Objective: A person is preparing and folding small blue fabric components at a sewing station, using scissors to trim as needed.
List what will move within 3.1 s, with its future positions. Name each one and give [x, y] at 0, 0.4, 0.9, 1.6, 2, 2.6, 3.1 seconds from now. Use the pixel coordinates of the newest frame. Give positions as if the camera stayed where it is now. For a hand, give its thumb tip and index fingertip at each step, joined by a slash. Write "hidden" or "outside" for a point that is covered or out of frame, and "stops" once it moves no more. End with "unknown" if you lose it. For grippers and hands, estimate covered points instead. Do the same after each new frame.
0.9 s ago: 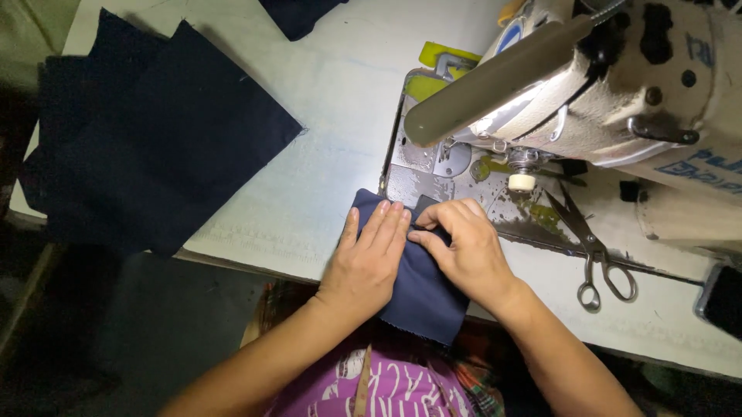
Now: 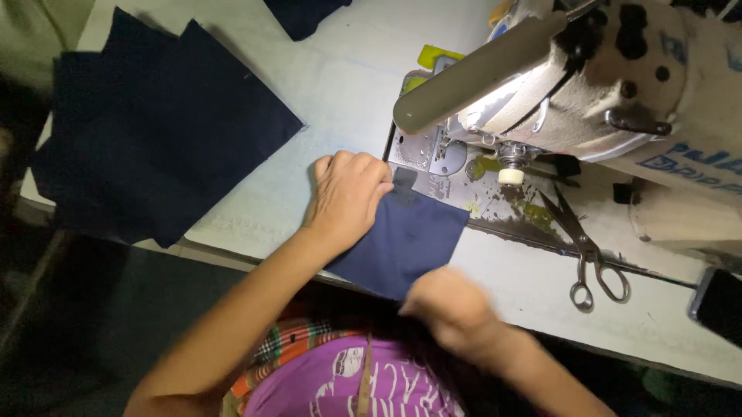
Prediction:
navy fabric piece with gray tabs: [398, 241] [393, 258] [383, 253] [379, 223] [366, 214] [365, 213] [363, 226]
left hand: [386, 185]/[385, 187] [391, 208]/[388, 185] [367, 211]/[366, 185] [362, 174]/[363, 165] [331, 273]/[342, 252] [415, 236]/[419, 231] [323, 178]/[322, 174]
right hand: [425, 304]/[407, 313] [526, 205]/[536, 200] [450, 220]/[454, 207] [530, 232]/[525, 225] [502, 233]/[500, 213] [433, 188]/[432, 161] [430, 203]/[428, 192]

